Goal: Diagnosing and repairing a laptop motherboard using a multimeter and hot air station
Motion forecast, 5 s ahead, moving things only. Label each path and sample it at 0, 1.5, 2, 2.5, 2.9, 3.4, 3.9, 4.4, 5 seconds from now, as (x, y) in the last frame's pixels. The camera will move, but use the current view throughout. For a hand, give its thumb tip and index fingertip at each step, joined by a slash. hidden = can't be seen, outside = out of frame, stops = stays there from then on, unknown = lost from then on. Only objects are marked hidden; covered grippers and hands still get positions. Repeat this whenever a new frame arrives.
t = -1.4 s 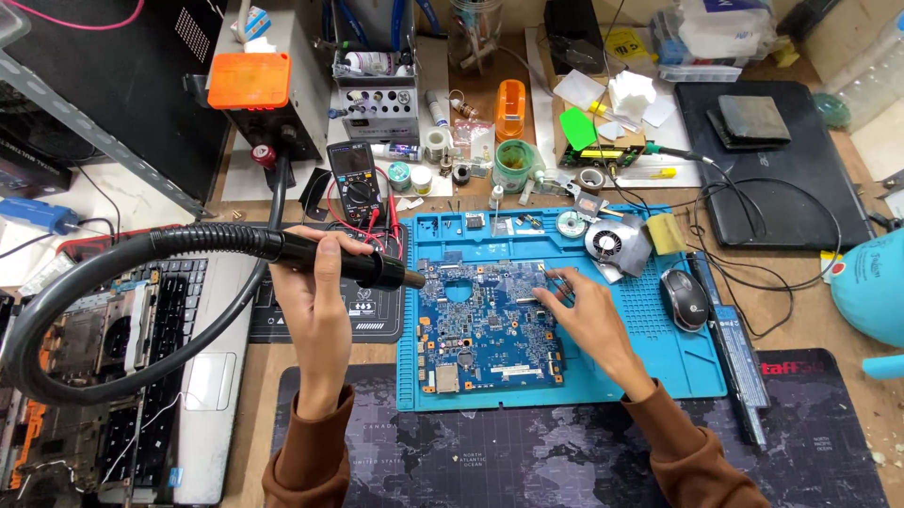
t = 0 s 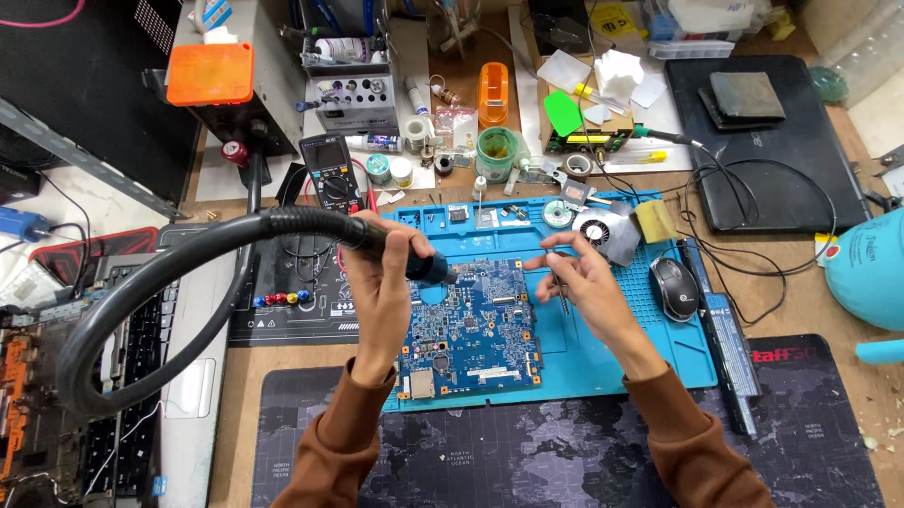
black hot air gun with hose: (403, 257) (456, 211) (452, 208) (460, 213) (459, 215) (462, 216) (455, 214) (466, 212) (459, 215)
thin metal tweezers: (561, 289) (528, 253) stops
left hand: (397, 231)/(398, 228) (489, 211)/(483, 207) (484, 209)/(478, 208) (491, 213)/(485, 212) (488, 216)/(483, 216) (489, 215)/(486, 205) (482, 210)/(477, 203) (494, 209)/(489, 200) (486, 210)/(480, 212)
right hand: (552, 257)/(543, 240) (515, 259)/(516, 250) stops

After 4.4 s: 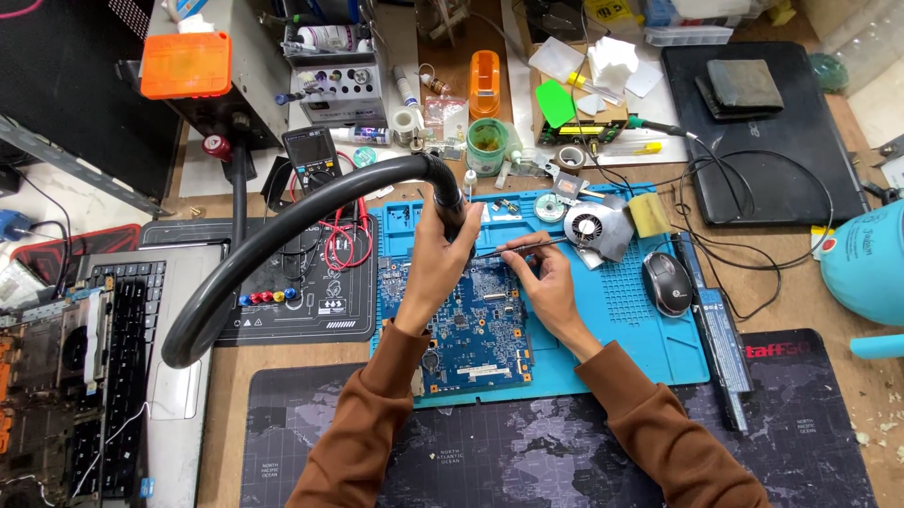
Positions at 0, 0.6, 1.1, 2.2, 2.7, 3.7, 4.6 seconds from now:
left hand: (480, 207)/(475, 198) (471, 208)/(465, 211) (480, 213)/(474, 216) (477, 211)/(471, 183) (482, 212)/(480, 188) (470, 214)/(468, 202) (470, 217)/(468, 200)

